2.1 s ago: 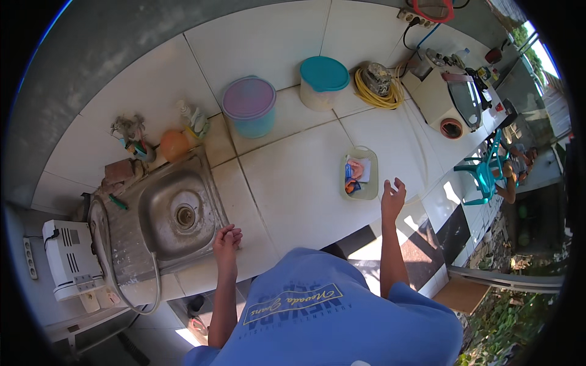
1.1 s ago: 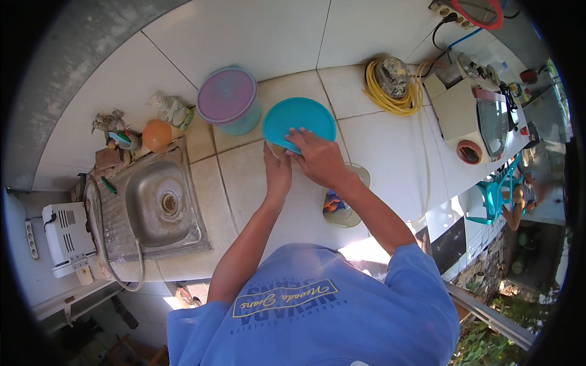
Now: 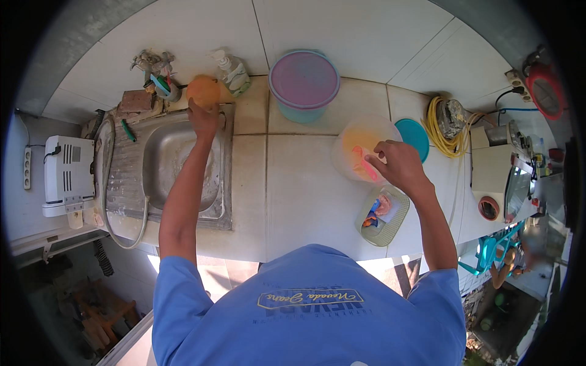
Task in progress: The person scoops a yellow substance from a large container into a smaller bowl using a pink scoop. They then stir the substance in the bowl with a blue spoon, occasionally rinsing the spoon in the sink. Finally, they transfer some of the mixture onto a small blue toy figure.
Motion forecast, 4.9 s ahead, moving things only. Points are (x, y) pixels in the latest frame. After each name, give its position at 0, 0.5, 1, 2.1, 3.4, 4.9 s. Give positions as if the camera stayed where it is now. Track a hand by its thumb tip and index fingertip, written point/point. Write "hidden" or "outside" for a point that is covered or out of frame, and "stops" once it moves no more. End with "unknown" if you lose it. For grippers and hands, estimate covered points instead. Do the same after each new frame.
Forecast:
pink scoop: (364, 162) (361, 144) (365, 155) (360, 158) (375, 164) (358, 204)
orange mixing bowl: (203, 92) (205, 90) (233, 136) (313, 182) (316, 199) (328, 193)
left hand: (217, 103)/(191, 97) (213, 96)/(191, 83) (224, 139)/(220, 134) (289, 181)/(314, 180) (295, 194)/(322, 192) (304, 187)/(332, 186)
right hand: (371, 158)/(381, 155) (367, 155)/(370, 156) (375, 166)/(379, 168) (375, 150)/(377, 159) (384, 173)/(381, 171) (374, 203)/(368, 195)

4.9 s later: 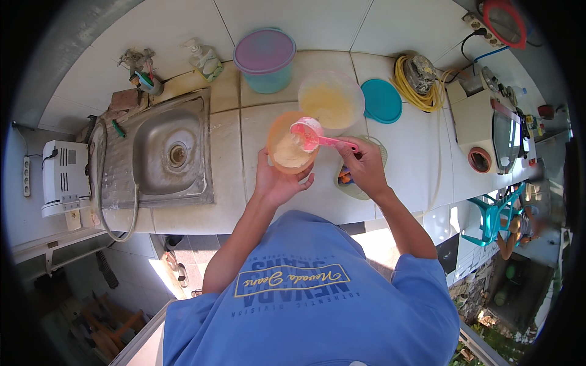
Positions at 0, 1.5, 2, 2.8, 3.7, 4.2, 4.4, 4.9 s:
pink scoop: (313, 136) (332, 54) stops
orange mixing bowl: (292, 144) (162, 199) (158, 198) (156, 205) (153, 177) (158, 104) (161, 95) (162, 103)
light blue spatula: (144, 81) (144, 70) (88, 84) hidden (141, 46) (159, 78) (174, 88) (154, 99)
left hand: (272, 145)/(301, 143) (146, 199)/(156, 185) (142, 198)/(154, 185) (142, 206)/(150, 193) (136, 177)/(149, 165) (144, 111)/(155, 99) (147, 105)/(158, 93) (148, 104)/(159, 93)
right hand: (337, 144)/(332, 139) (144, 83)/(146, 72) (82, 71)/(81, 54) (119, 64)/(132, 60) (122, 64)/(141, 49) (159, 78)/(162, 73) (175, 91)/(175, 84) (163, 99)/(161, 94)

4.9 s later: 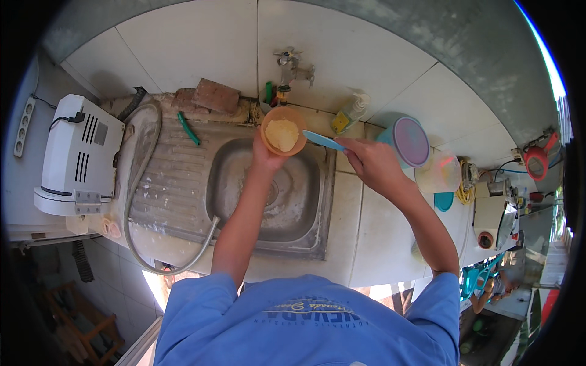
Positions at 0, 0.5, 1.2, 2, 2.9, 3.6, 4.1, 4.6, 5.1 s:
orange mixing bowl: (284, 131) (295, 177) (293, 182) (288, 180) (287, 183) (277, 132) (278, 167) (273, 183) (263, 175)
light blue spatula: (328, 142) (302, 192) (305, 202) (306, 198) (291, 162) (295, 139) (282, 167) (280, 175) (285, 167)
left hand: (264, 122)/(281, 115) (272, 170)/(288, 163) (268, 174)/(287, 166) (263, 172)/(280, 165) (267, 169)/(286, 166) (251, 127)/(268, 118) (255, 160)/(273, 153) (246, 173)/(268, 166) (239, 160)/(250, 147)
right hand: (352, 155)/(345, 145) (316, 194)/(317, 194) (319, 204)/(316, 201) (319, 206)/(320, 208) (310, 163)/(308, 160) (310, 148)/(307, 148) (301, 176)/(299, 175) (306, 188)/(295, 178) (302, 181)/(296, 169)

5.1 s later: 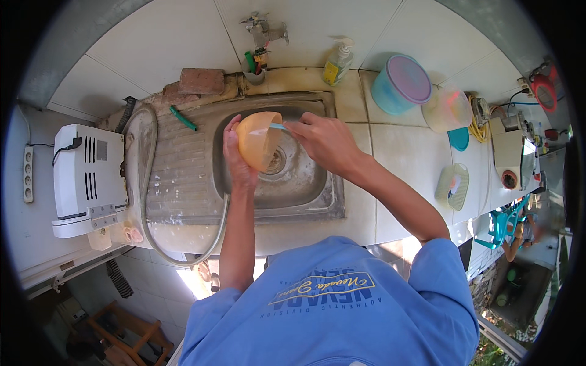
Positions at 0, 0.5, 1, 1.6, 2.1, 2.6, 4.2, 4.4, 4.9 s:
orange mixing bowl: (259, 140) (251, 135) (247, 133) (245, 132) (269, 144) (280, 155) (368, 178) (388, 175) (395, 175)
light blue spatula: (277, 126) (272, 121) (270, 118) (265, 117) (280, 166) (293, 154) (382, 181) (400, 183) (408, 182)
left hand: (230, 131)/(240, 117) (220, 127)/(231, 111) (220, 125)/(227, 108) (213, 124)/(227, 109) (238, 146)/(256, 131) (254, 153)/(269, 138) (359, 167)/(370, 162) (377, 166)/(388, 161) (388, 169)/(396, 163)
right hand: (299, 136)/(290, 126) (294, 131)/(282, 120) (294, 130)/(281, 118) (292, 129)/(279, 118) (293, 167)/(291, 165) (313, 161)/(313, 160) (396, 192)/(394, 191) (417, 192)/(414, 191) (420, 193)/(420, 193)

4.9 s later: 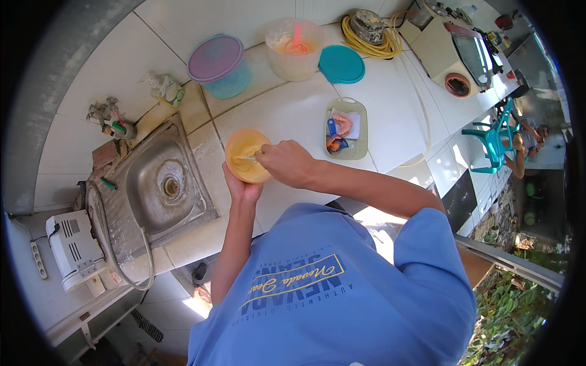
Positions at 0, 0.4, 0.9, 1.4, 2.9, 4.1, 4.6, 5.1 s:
pink scoop: (297, 43) (297, 43) (297, 43) (297, 43) (297, 43) (287, 62) (289, 55) (285, 59)
orange mixing bowl: (248, 156) (244, 165) (258, 162) (258, 153) (262, 133) (264, 139) (265, 132) (276, 96)
light blue spatula: (249, 158) (258, 167) (265, 171) (266, 146) (285, 130) (294, 157) (294, 148) (304, 111)
left hand: (232, 154)/(244, 142) (228, 160)/(241, 150) (232, 153)/(249, 146) (226, 150)/(244, 138) (227, 128)/(253, 118) (238, 132)/(261, 125) (238, 125)/(261, 116) (251, 87)/(273, 80)
right hand: (276, 162)/(278, 162) (276, 171)/(275, 171) (288, 159)/(282, 158) (285, 158)/(277, 152) (297, 131)/(301, 132) (292, 54)/(298, 54) (298, 43)/(299, 45) (310, 65)/(299, 54)

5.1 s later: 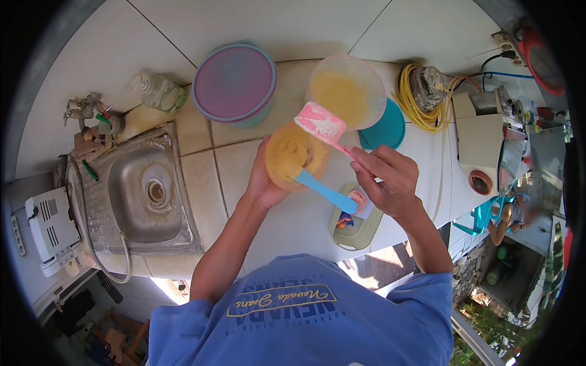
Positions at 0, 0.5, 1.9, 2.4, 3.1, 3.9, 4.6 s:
pink scoop: (327, 128) (355, 106) (343, 118) (344, 112) stops
orange mixing bowl: (297, 156) (297, 151) (297, 145) (278, 154) (256, 186) (254, 193) (252, 198)
light blue spatula: (323, 190) (325, 187) (327, 179) (300, 177) (276, 201) (248, 213) (256, 197)
left hand: (270, 135)/(299, 132) (265, 132)/(296, 128) (267, 127)/(299, 121) (248, 147)/(271, 135) (231, 182)/(247, 168) (221, 187)/(245, 173) (219, 196)/(242, 179)
right hand: (357, 163)/(351, 147) (377, 129)/(374, 118) (364, 147)/(362, 132) (314, 185)/(322, 174) (287, 203)/(291, 200) (271, 211)/(265, 210) (285, 207)/(282, 200)

